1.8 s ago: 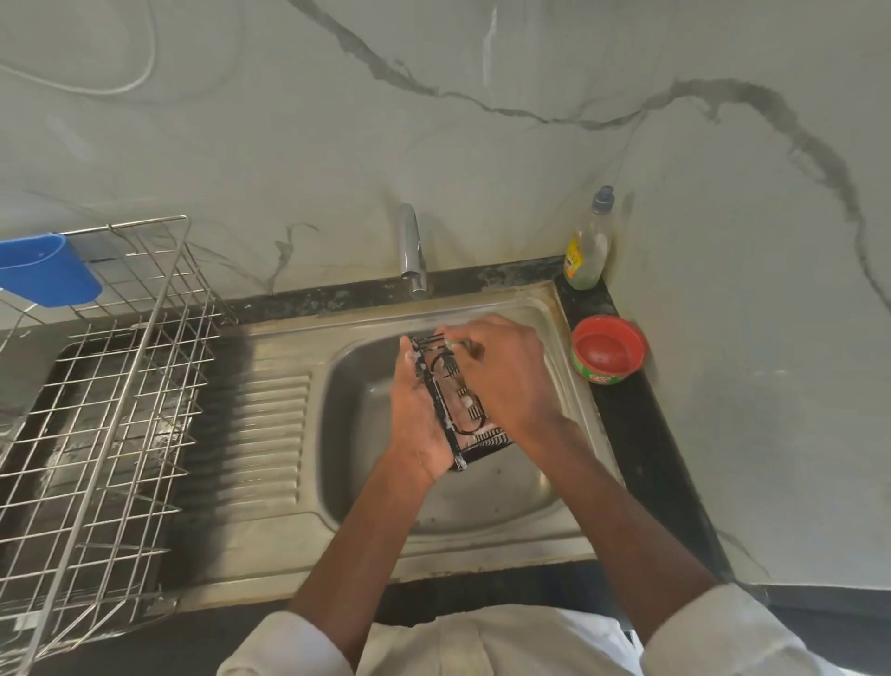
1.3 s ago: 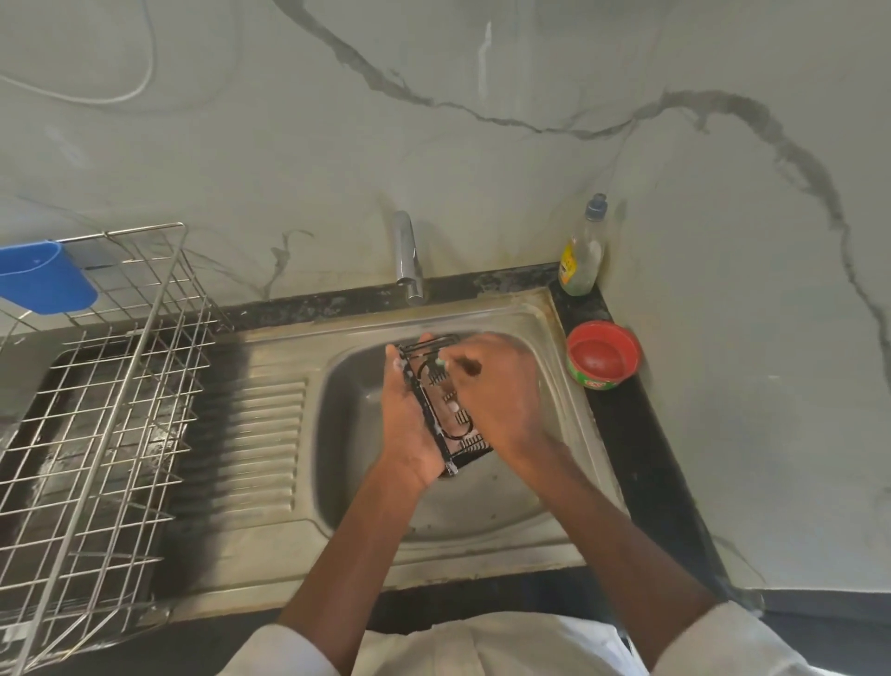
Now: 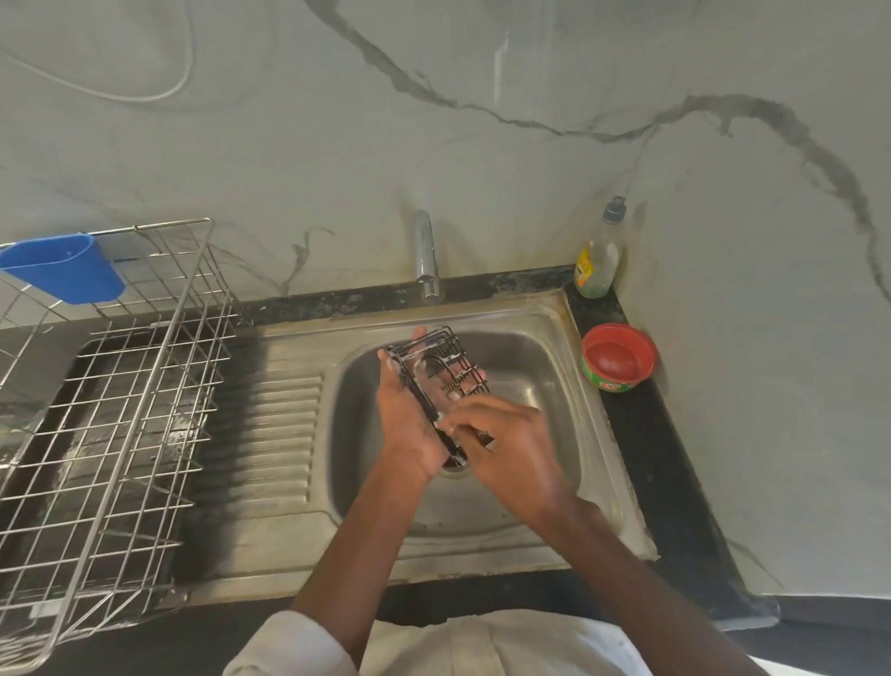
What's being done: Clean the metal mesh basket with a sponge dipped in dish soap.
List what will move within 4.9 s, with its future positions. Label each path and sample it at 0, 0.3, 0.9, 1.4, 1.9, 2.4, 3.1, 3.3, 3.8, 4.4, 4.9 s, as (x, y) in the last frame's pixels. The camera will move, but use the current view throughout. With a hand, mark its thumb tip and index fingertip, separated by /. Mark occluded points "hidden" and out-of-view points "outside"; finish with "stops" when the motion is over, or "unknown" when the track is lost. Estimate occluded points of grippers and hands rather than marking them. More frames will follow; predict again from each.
black wire mesh basket: (443, 390) (436, 399) (439, 404) (451, 404) (473, 412) (472, 408) (476, 413) (453, 399) (438, 407) (444, 427) (442, 405)
small green sponge: (448, 422) (459, 430) (461, 428) (434, 378) (482, 356) (482, 363) (483, 347) (482, 397) (477, 416) (490, 420) (429, 412)
left hand: (385, 352)/(436, 337) (363, 360)/(428, 348) (369, 369)/(422, 352) (421, 359)/(470, 365) (426, 355)/(477, 356) (424, 362)/(479, 360) (431, 356)/(485, 362) (400, 355)/(467, 350) (376, 371)/(436, 358) (368, 392)/(421, 377) (408, 380)/(471, 386)
right hand: (464, 426)/(449, 421) (480, 427)/(457, 406) (479, 428)/(462, 418) (448, 388)/(424, 376) (488, 348)/(472, 341) (488, 357)/(477, 350) (489, 348)/(467, 338) (504, 391)/(478, 384) (497, 411)/(483, 397) (494, 431)/(483, 418) (438, 411)/(422, 409)

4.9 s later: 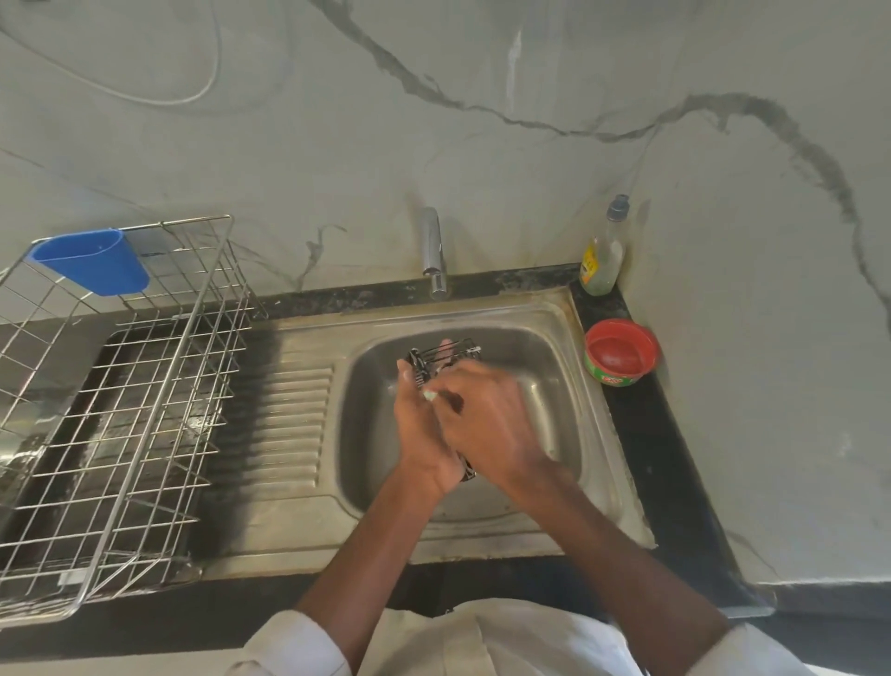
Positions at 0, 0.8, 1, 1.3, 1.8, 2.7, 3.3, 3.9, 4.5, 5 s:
black wire mesh basket: (445, 390) (436, 404) (444, 414) (455, 409) (465, 396) (464, 399) (465, 407) (461, 393) (478, 409) (476, 403)
small green sponge: (432, 394) (487, 375) (476, 357) (448, 359) (439, 383) (445, 381) (472, 353) (480, 347) (473, 364) (493, 355)
left hand: (413, 366)/(473, 372) (386, 349)/(423, 354) (422, 355)/(454, 364) (389, 366)/(449, 368) (398, 364)/(448, 357) (413, 364)/(453, 363) (419, 359)/(463, 366) (401, 349)/(458, 351) (412, 347)/(465, 356) (409, 354)/(448, 350)
right hand: (441, 394)/(425, 392) (487, 379)/(482, 371) (476, 361)/(472, 353) (452, 367)/(439, 351) (457, 391)/(441, 381) (464, 388)/(449, 381) (479, 356)/(469, 352) (497, 346)/(487, 339) (484, 375)/(465, 372) (509, 368)/(492, 358)

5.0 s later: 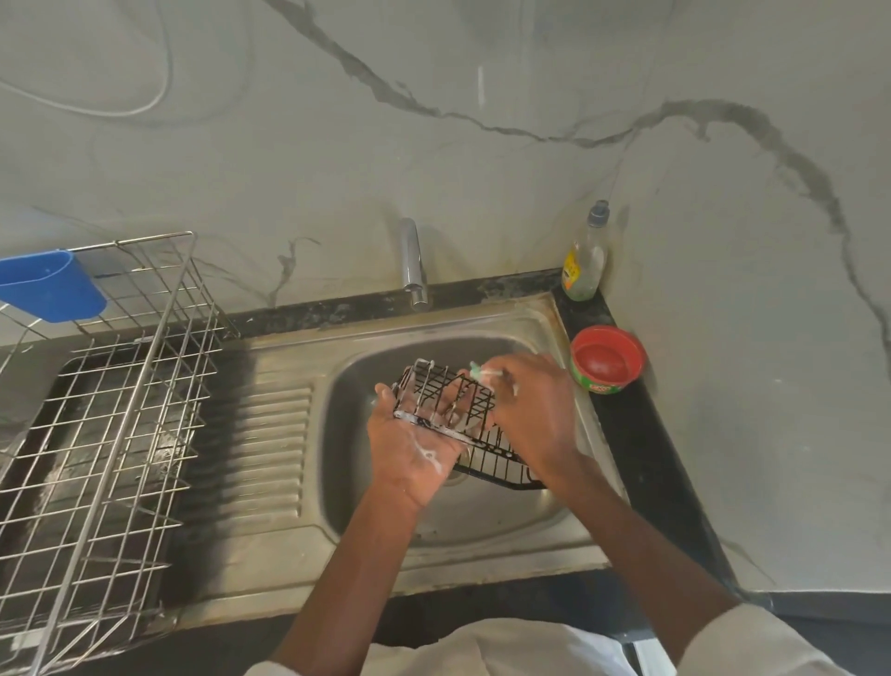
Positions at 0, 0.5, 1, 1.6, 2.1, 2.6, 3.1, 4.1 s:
black wire mesh basket: (465, 425) (477, 428) (449, 416) (469, 425) (473, 428) (469, 421) (456, 418) (440, 423)
small green sponge: (480, 374) (462, 399) (514, 429) (455, 398) (466, 375) (434, 412) (491, 383) (491, 383)
left hand: (393, 377)/(433, 370) (394, 385)/(434, 374) (374, 390)/(409, 374) (369, 382)/(422, 375) (372, 375)/(434, 375) (366, 371)/(431, 373) (353, 355)/(420, 364) (396, 368)/(415, 357)
right hand: (498, 386)/(480, 377) (475, 413)/(458, 408) (528, 440)/(508, 425) (472, 400)/(452, 398) (479, 386)/(462, 379) (454, 407)/(434, 407) (499, 386)/(486, 376) (491, 390)/(483, 380)

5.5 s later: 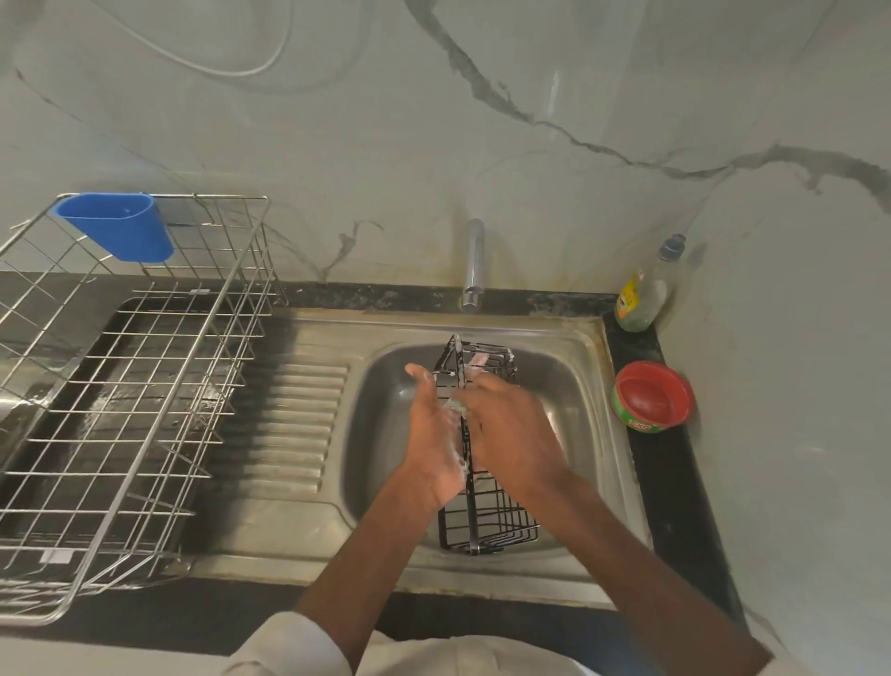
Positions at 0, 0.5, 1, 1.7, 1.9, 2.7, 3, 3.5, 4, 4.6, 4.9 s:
black wire mesh basket: (480, 446) (488, 443) (477, 445) (470, 431) (476, 433) (476, 436) (475, 436) (468, 433) (481, 440) (486, 406) (489, 404)
small green sponge: (457, 406) (525, 409) (468, 417) (493, 415) (469, 416) (513, 428) (517, 431) (540, 437) (517, 415) (520, 418) (509, 418)
left hand: (411, 361)/(475, 387) (406, 365)/(474, 367) (412, 372)/(484, 373) (415, 370)/(468, 364) (423, 366)/(472, 370) (415, 365)/(471, 369) (419, 362)/(473, 370) (396, 369)/(454, 373) (469, 384)/(500, 404) (449, 377)/(502, 376) (449, 371)/(507, 369)
right hand: (477, 416)/(453, 394) (531, 406)/(521, 392) (505, 422)/(483, 409) (517, 426)/(492, 409) (484, 422)/(460, 406) (541, 454)/(506, 426) (539, 452)/(503, 426) (556, 449)/(532, 426) (523, 426)/(522, 402) (535, 443)/(517, 416) (524, 426)/(517, 415)

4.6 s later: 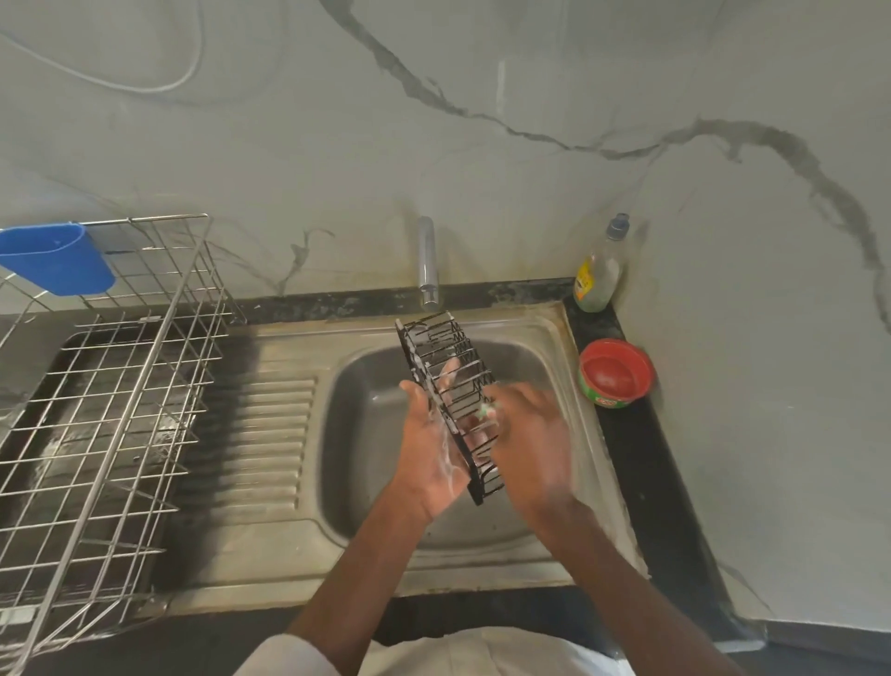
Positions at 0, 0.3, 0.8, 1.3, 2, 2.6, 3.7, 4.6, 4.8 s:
small green sponge: (486, 410) (475, 411) (488, 389) (453, 413) (456, 436) (453, 423) (475, 388) (444, 396) (432, 410)
left hand: (411, 377)/(466, 370) (410, 371)/(470, 363) (403, 368)/(456, 360) (407, 376)/(468, 376) (388, 382)/(453, 377) (393, 380)/(455, 371) (411, 387)/(472, 385) (402, 384)/(476, 391) (385, 377)/(472, 386)
right hand: (504, 432)/(483, 408) (491, 417)/(482, 407) (495, 382)/(490, 376) (467, 414)/(445, 399) (470, 435)/(448, 426) (464, 430)/(447, 421) (478, 399)/(471, 373) (453, 395)/(437, 384) (445, 416)/(423, 409)

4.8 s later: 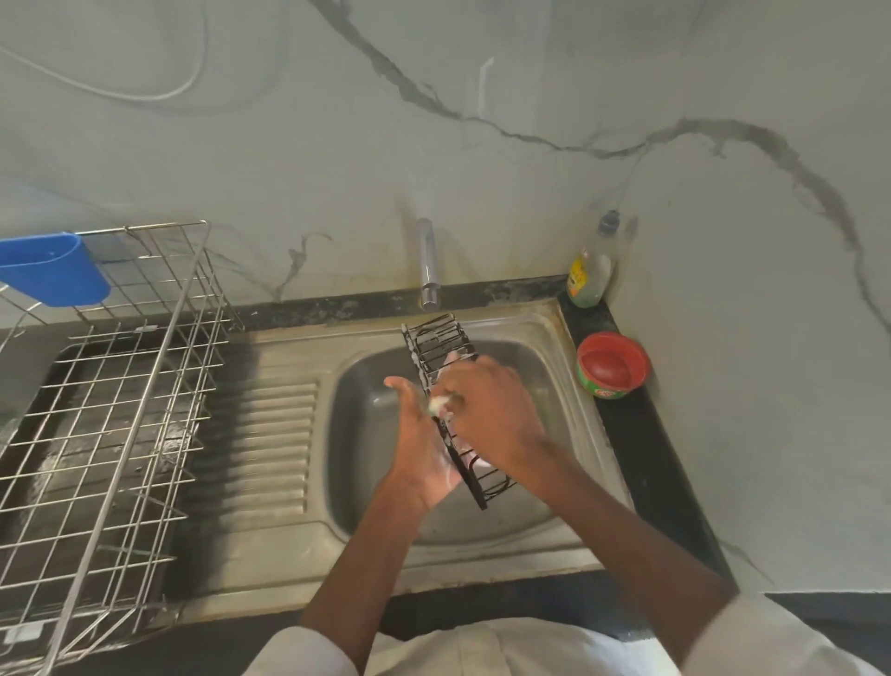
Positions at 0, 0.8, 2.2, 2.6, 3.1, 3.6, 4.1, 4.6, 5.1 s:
black wire mesh basket: (459, 404) (435, 405) (459, 447) (469, 457) (465, 445) (466, 441) (468, 442) (460, 411) (449, 413)
small green sponge: (440, 404) (454, 419) (480, 413) (481, 414) (459, 422) (460, 445) (448, 427) (512, 430) (531, 426)
left hand: (393, 374)/(476, 379) (388, 378)/(475, 396) (376, 372)/(460, 393) (395, 381)/(477, 403) (397, 366)/(478, 393) (399, 370)/(476, 402) (390, 372)/(475, 395) (406, 367)/(438, 369) (388, 372)/(434, 362)
right hand: (453, 409)/(431, 403) (477, 421)/(455, 415) (484, 429)/(472, 401) (478, 419)/(475, 407) (468, 423)/(449, 411) (473, 441)/(450, 432) (470, 436)/(452, 434) (503, 441)/(496, 426) (532, 439)/(521, 416)

